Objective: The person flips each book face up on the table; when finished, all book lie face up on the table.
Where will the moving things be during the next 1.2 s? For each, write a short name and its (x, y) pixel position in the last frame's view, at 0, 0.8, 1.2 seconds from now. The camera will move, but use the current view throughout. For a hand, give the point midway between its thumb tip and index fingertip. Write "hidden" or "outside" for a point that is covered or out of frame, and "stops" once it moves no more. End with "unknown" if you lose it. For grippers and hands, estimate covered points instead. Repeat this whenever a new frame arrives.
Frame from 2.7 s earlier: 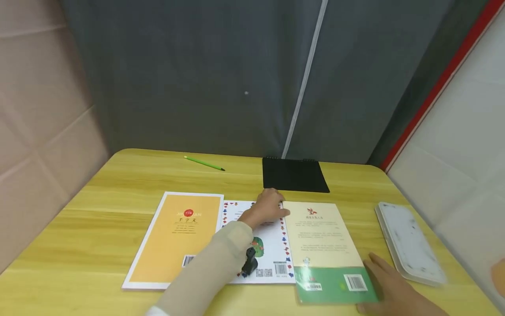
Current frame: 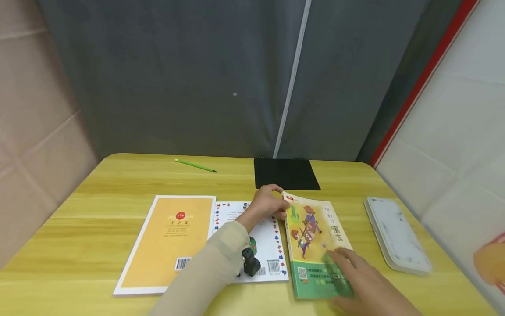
right hand: (327, 282) (349, 284) (349, 283)

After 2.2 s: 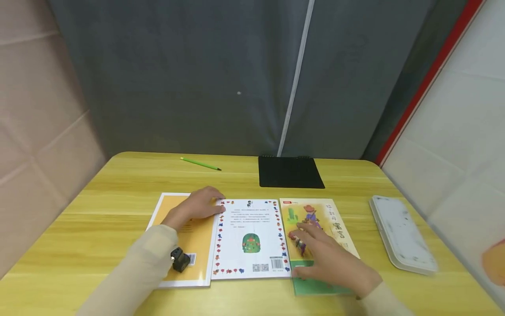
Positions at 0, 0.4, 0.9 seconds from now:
right hand: (291, 255) (279, 259) (282, 260)

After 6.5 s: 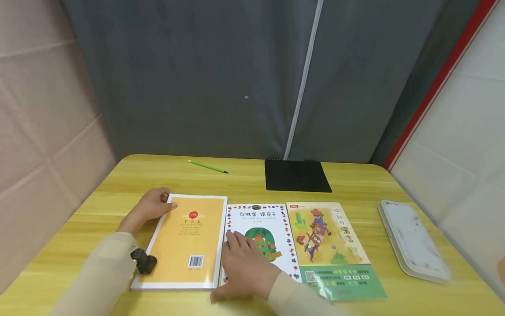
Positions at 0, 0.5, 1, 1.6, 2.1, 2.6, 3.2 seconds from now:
orange book with white border: (185, 239) (184, 237) (184, 232) (184, 229) (196, 226) (207, 227) hidden
left hand: (170, 202) (170, 196) (164, 186) (161, 186) (186, 194) (201, 193) unknown
right hand: (216, 272) (216, 270) (216, 269) (213, 254) (192, 245) (185, 249) unknown

